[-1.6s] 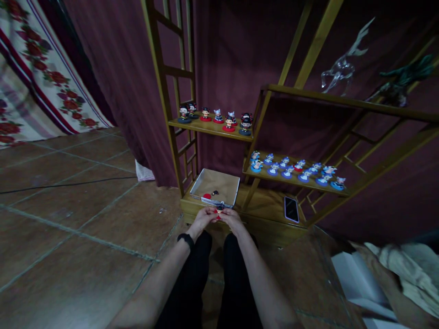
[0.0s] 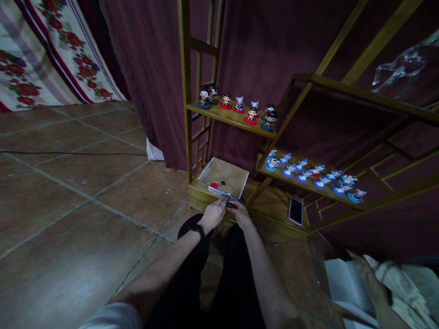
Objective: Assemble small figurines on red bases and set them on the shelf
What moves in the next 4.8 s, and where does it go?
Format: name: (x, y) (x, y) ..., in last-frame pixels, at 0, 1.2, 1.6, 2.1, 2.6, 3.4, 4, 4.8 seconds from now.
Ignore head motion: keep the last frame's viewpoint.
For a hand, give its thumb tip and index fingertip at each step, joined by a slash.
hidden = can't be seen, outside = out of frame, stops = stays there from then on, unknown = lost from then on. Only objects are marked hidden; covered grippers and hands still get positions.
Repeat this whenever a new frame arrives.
small black-haired figurine on a red base: (230, 206) (229, 199) (231, 197) (232, 197) (234, 197) (234, 197) (236, 197) (231, 198)
left hand: (227, 209)/(229, 201) (229, 199)/(230, 198) (227, 198)/(228, 196) (233, 148)/(238, 143) (247, 118)/(244, 109) (211, 104)/(198, 90) (211, 103)/(198, 89) (229, 200)/(228, 197)
right hand: (228, 210)/(229, 203) (229, 199)/(229, 198) (232, 197)/(231, 196) (234, 197)/(232, 197) (236, 197)/(234, 197) (237, 198)/(235, 197) (238, 198)/(236, 197) (234, 198)/(231, 196)

